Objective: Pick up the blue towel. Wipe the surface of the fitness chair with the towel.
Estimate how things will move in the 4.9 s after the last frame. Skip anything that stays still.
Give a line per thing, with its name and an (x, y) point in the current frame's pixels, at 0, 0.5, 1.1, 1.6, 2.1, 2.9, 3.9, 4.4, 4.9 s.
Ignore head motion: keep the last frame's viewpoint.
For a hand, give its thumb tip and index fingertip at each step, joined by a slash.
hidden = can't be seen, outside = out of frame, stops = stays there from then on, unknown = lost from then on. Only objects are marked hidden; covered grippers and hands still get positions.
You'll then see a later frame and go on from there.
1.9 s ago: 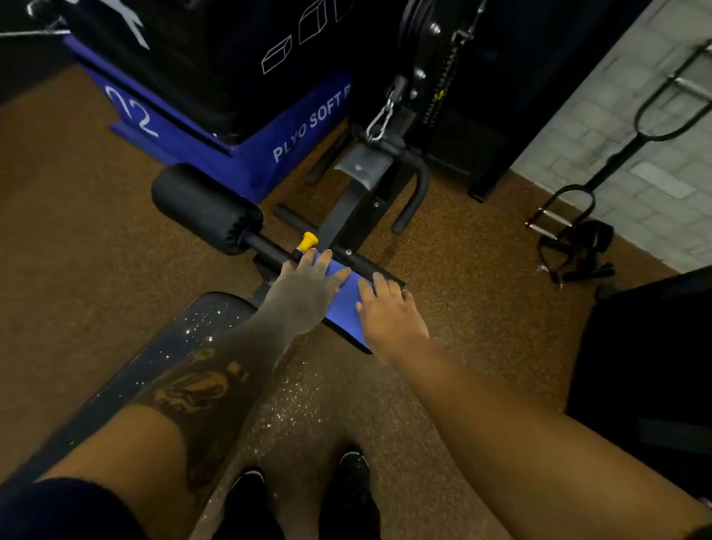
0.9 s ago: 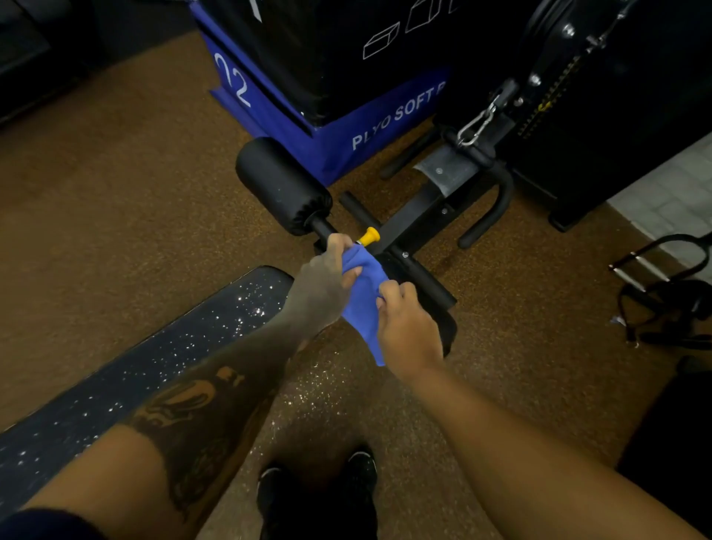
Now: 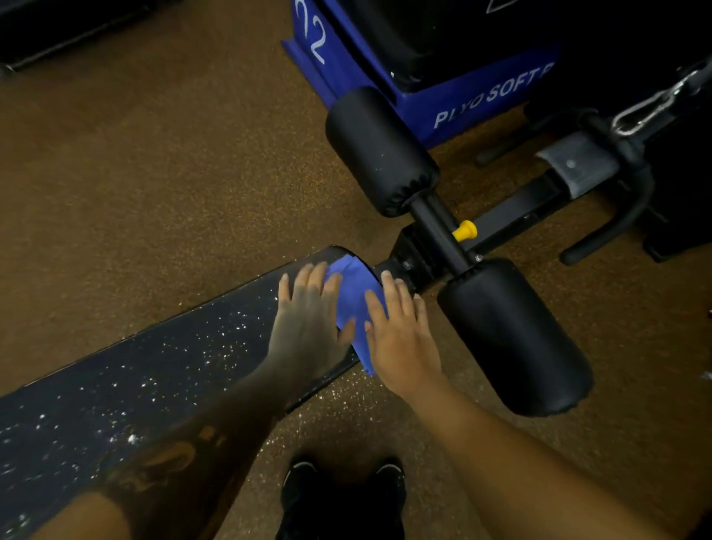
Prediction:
blue towel: (355, 306) (347, 302) (350, 287) (345, 295) (335, 286) (308, 300) (331, 312) (354, 323) (323, 326)
left hand: (353, 323)/(334, 278) (349, 361)/(306, 304) (344, 373)/(297, 308) (336, 379)/(287, 315) (335, 383)/(282, 319) (333, 383)/(276, 319) (326, 391)/(272, 315) (319, 408)/(275, 322) (320, 398)/(253, 326)
right hand: (370, 323)/(374, 291) (339, 324)/(331, 286) (332, 297)/(333, 259) (329, 319)/(323, 278) (319, 272)/(329, 236) (296, 297)/(282, 265) (310, 322)/(311, 279) (342, 331)/(355, 293) (303, 340)/(306, 297)

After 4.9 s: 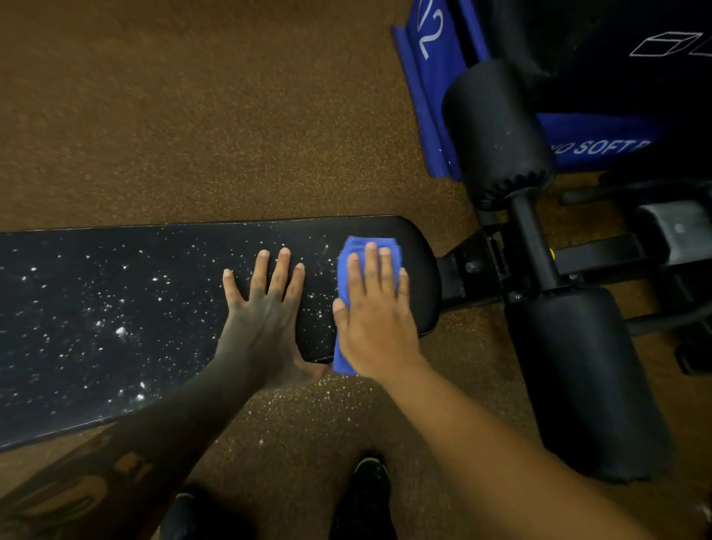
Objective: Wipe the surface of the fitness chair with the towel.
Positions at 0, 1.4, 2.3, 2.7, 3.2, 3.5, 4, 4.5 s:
blue towel: (367, 293) (332, 262) (321, 271) (330, 304) (380, 314) (372, 319) (329, 302) (313, 307)
left hand: (340, 367)/(293, 264) (330, 368)/(277, 264) (313, 381)/(270, 272) (290, 390)/(273, 279) (288, 386)/(266, 278) (286, 386)/(263, 279) (290, 381)/(237, 274) (285, 384)/(240, 276)
right hand: (341, 299)/(360, 256) (308, 267)/(317, 223) (305, 280)/(312, 229) (306, 321)/(326, 272) (363, 324)/(397, 297) (354, 331)/(390, 302) (304, 314)/(332, 272) (303, 320)/(319, 273)

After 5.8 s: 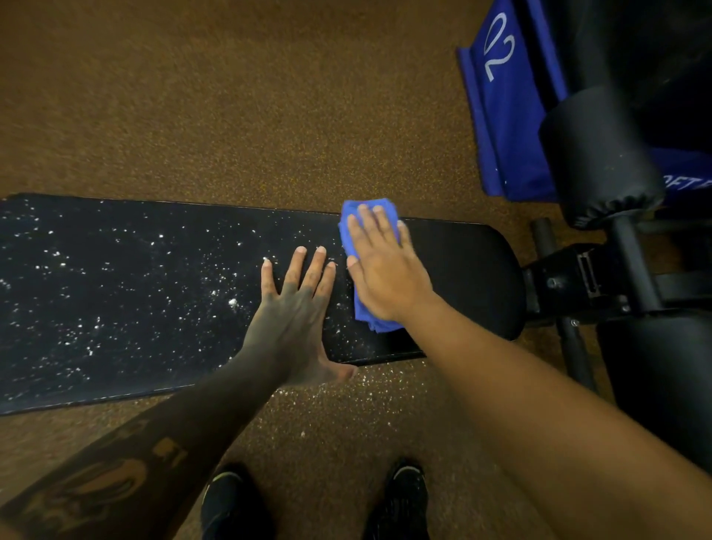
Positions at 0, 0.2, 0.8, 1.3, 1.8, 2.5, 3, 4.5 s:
blue towel: (370, 256) (400, 248) (385, 253) (384, 265) (378, 280) (405, 322) (360, 320) (325, 275)
left hand: (363, 372)/(327, 260) (364, 372)/(323, 259) (365, 371)/(323, 259) (364, 370)/(322, 259) (334, 381)/(309, 262) (311, 389)/(300, 265) (314, 383)/(295, 263) (313, 381)/(279, 259)
right hand: (355, 253)/(362, 211) (386, 232)/(408, 202) (375, 243)/(383, 208) (366, 266)/(379, 228) (364, 282)/(378, 239) (392, 328)/(422, 301) (333, 334)/(362, 293) (319, 277)/(319, 236)

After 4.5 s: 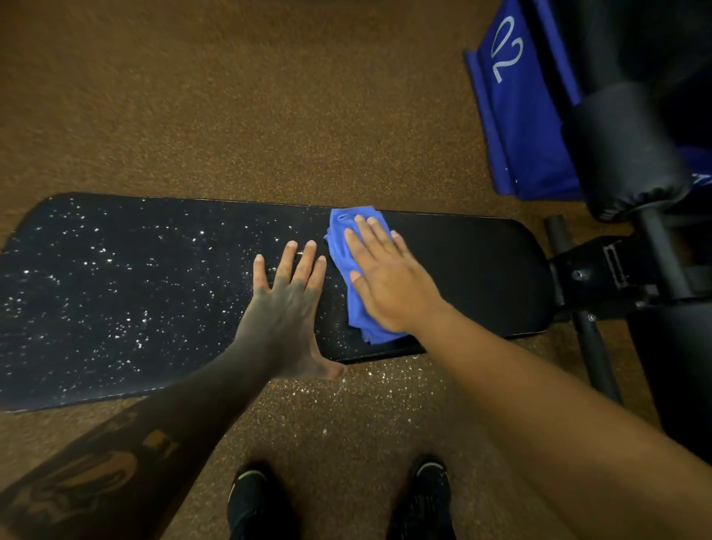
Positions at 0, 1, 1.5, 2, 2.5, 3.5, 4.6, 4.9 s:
blue towel: (360, 268) (364, 252) (362, 245) (316, 241) (327, 240) (354, 309) (317, 319) (321, 315)
left hand: (355, 371)/(316, 254) (342, 369)/(300, 246) (325, 372)/(279, 252) (324, 372)/(274, 254) (324, 372)/(273, 253) (302, 382)/(284, 257) (284, 383)/(252, 269) (275, 386)/(247, 273)
right hand: (356, 271)/(353, 231) (347, 248)/(366, 206) (345, 237)/(365, 205) (309, 234)/(309, 197) (311, 238)/(314, 203) (335, 327)/(352, 288) (304, 338)/(327, 289) (305, 326)/(326, 280)

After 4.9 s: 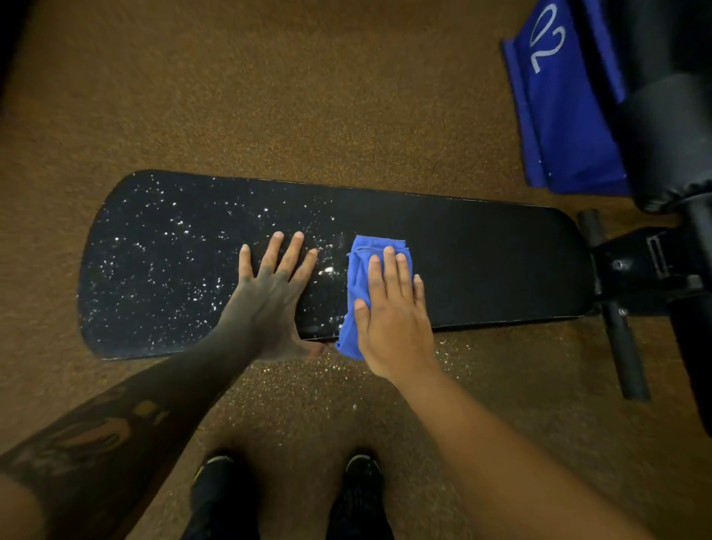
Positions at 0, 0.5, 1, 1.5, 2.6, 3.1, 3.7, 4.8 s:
blue towel: (375, 289) (359, 281) (331, 288) (339, 276) (345, 214) (311, 218) (296, 231) (321, 267)
left hand: (334, 351)/(307, 248) (322, 351)/(291, 245) (321, 350)/(286, 242) (319, 347)/(279, 240) (302, 349)/(264, 240) (302, 346)/(262, 238) (303, 346)/(261, 239) (265, 346)/(234, 232)
right hand: (362, 299)/(379, 258) (343, 290)/(359, 252) (326, 299)/(327, 258) (325, 277)/(336, 236) (329, 208)/(343, 175) (306, 222)/(307, 184) (296, 247)/(287, 214) (318, 273)/(329, 240)

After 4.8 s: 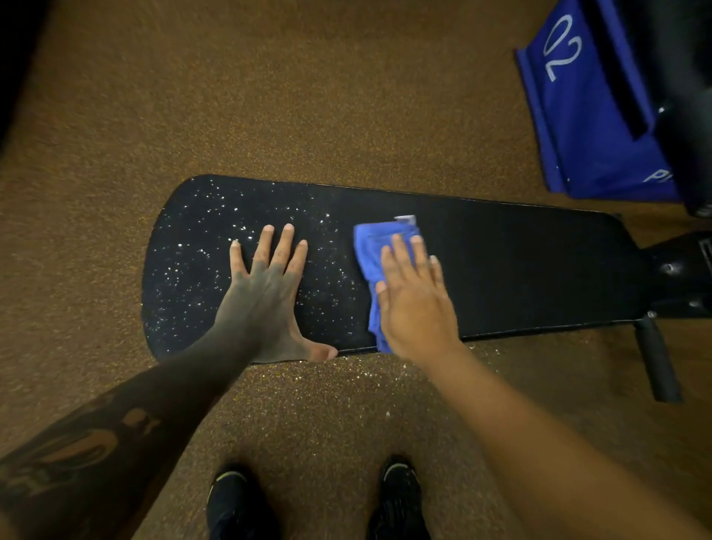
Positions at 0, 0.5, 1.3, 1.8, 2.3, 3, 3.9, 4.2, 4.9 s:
blue towel: (386, 273) (377, 306) (362, 285) (360, 279) (337, 301) (354, 244) (300, 215) (292, 212) (295, 204)
left hand: (341, 354)/(299, 238) (339, 356)/(300, 239) (333, 361)/(290, 243) (332, 359)/(290, 243) (328, 360)/(290, 243) (302, 362)/(263, 245) stops
right hand: (386, 279)/(393, 245) (373, 331)/(381, 292) (363, 290)/(365, 254) (351, 290)/(360, 254) (327, 316)/(335, 272) (339, 240)/(360, 208) (304, 227)/(290, 191) (304, 230)/(283, 190) (306, 219)/(288, 179)

